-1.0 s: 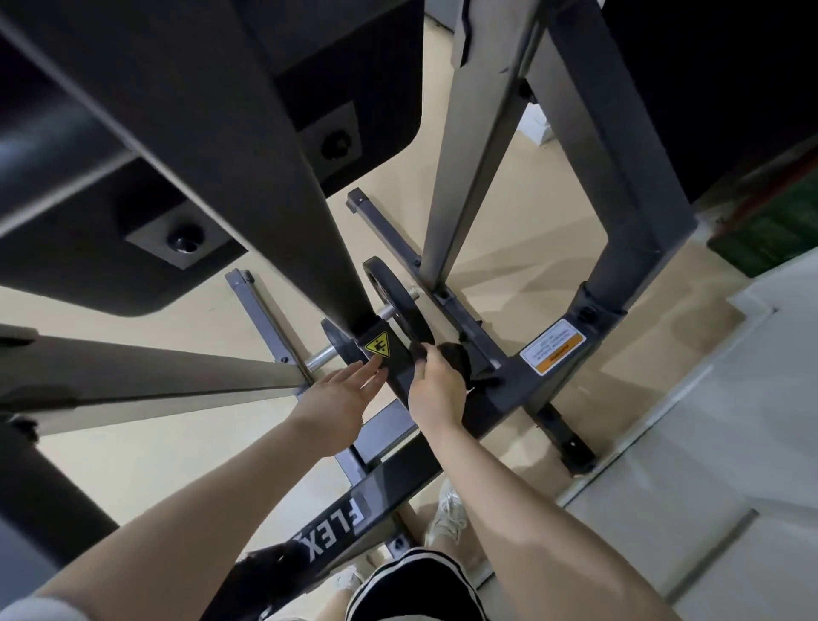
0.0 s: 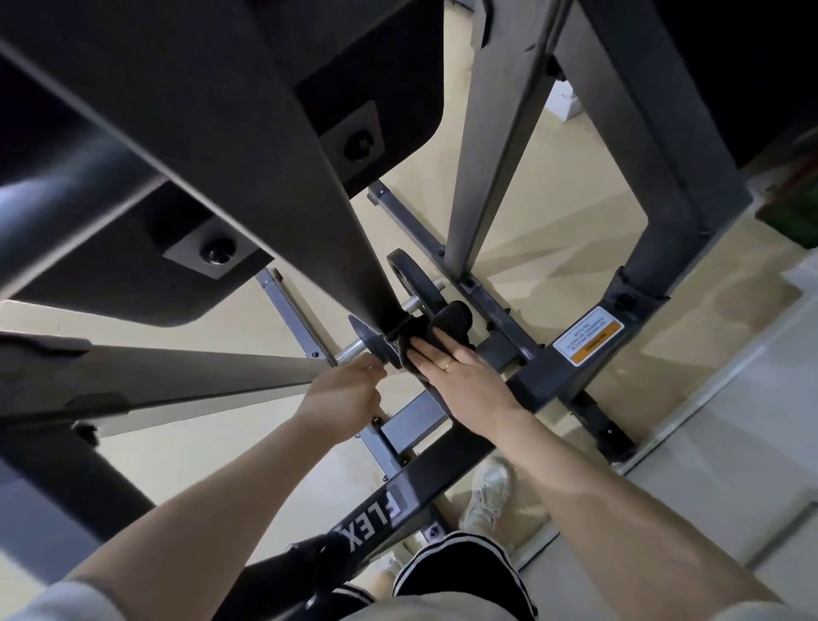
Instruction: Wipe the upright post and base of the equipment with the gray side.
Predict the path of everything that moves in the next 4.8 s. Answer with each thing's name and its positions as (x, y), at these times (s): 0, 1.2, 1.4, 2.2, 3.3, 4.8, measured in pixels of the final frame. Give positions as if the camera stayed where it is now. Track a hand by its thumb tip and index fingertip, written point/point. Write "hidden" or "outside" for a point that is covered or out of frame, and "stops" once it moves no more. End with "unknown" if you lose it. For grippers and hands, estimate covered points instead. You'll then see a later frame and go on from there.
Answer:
gray and yellow towel: (437, 328) (504, 359) (497, 374) outside outside (441, 540)
left hand: (371, 381)/(387, 367) (397, 385)/(436, 358) (355, 400)/(410, 387) outside/(407, 611) (398, 584)/(419, 586) (414, 529)/(427, 524)
right hand: (445, 376)/(409, 343) (497, 405)/(477, 360) (498, 424)/(478, 378) outside outside (433, 547)/(450, 539)

